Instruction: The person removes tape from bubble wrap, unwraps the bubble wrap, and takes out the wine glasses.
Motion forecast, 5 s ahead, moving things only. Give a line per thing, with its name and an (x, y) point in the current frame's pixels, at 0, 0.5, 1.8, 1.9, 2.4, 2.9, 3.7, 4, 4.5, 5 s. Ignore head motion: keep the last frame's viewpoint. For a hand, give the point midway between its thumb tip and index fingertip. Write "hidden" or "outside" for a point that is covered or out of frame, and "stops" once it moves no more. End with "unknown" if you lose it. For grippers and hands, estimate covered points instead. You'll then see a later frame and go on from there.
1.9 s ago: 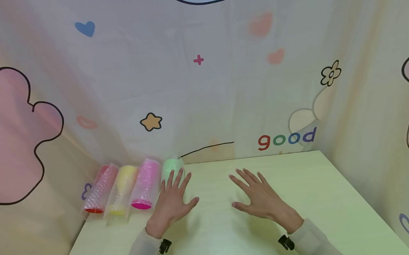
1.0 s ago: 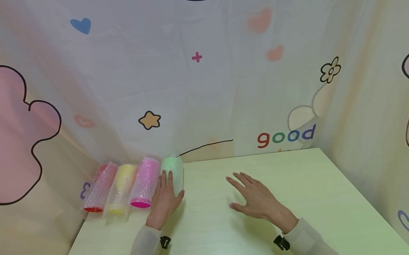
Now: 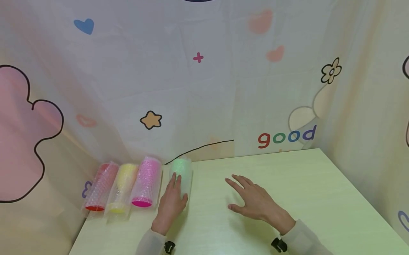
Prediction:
green plastic wine glass: (180, 178) (186, 180) (200, 183) (202, 183) (210, 186) (216, 187) (218, 188) stops
clear bubble wrap sheet: (180, 184) (186, 186) (200, 188) (202, 189) (210, 191) (216, 193) (220, 196) stops
left hand: (187, 180) (192, 181) (203, 184) (205, 185) (212, 186) (219, 187) (220, 186) unknown
right hand: (228, 188) (224, 184) (217, 184) (217, 183) (218, 184) (221, 184) (223, 182) stops

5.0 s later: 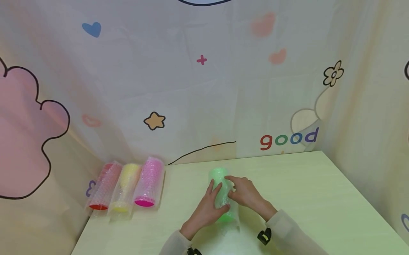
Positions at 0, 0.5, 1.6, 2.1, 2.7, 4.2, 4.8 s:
clear bubble wrap sheet: (224, 198) (224, 198) (225, 199) (225, 201) (231, 203) stops
left hand: (226, 188) (226, 189) (225, 191) (226, 193) (230, 187) stops
right hand: (228, 181) (227, 183) (230, 182) (230, 178) (233, 175) (234, 172) (236, 171)

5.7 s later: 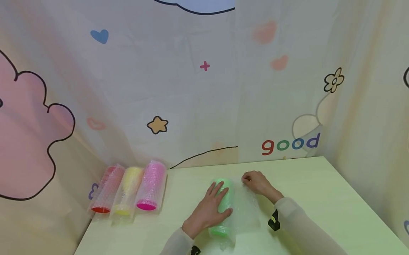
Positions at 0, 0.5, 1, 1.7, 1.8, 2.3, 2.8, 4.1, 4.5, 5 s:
green plastic wine glass: (221, 203) (219, 203) (218, 203) (218, 203) (218, 204) (218, 204) (217, 204) (216, 204) (215, 204) (213, 203)
right hand: (242, 177) (236, 177) (240, 177) (245, 179) (245, 179) (247, 179) (248, 178) (241, 192) (240, 199) (243, 202)

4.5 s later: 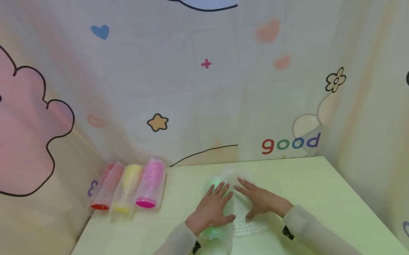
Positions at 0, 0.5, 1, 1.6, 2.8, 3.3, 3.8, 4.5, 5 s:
green plastic wine glass: (214, 202) (212, 202) (211, 203) (212, 202) (213, 202) (210, 201) (204, 200) stops
right hand: (240, 198) (243, 201) (245, 201) (249, 200) (254, 200) (258, 200) (260, 201) stops

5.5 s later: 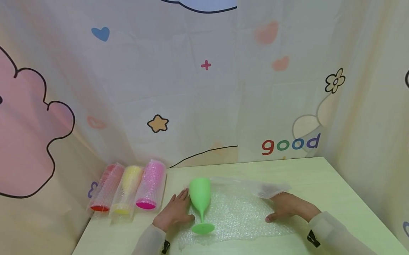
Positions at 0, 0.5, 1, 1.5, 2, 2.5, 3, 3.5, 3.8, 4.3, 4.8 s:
green plastic wine glass: (201, 201) (201, 201) (202, 202) (202, 203) (200, 203) (197, 195) (190, 182) (183, 170) (180, 163) (178, 156) (182, 153)
left hand: (195, 199) (194, 199) (205, 213) (204, 215) (202, 218) (201, 212) (198, 197) (193, 184) (192, 177) (189, 169) (191, 164)
right hand: (263, 202) (262, 202) (263, 202) (263, 202) (261, 202) (260, 202) (260, 206) (261, 209) (262, 211) unknown

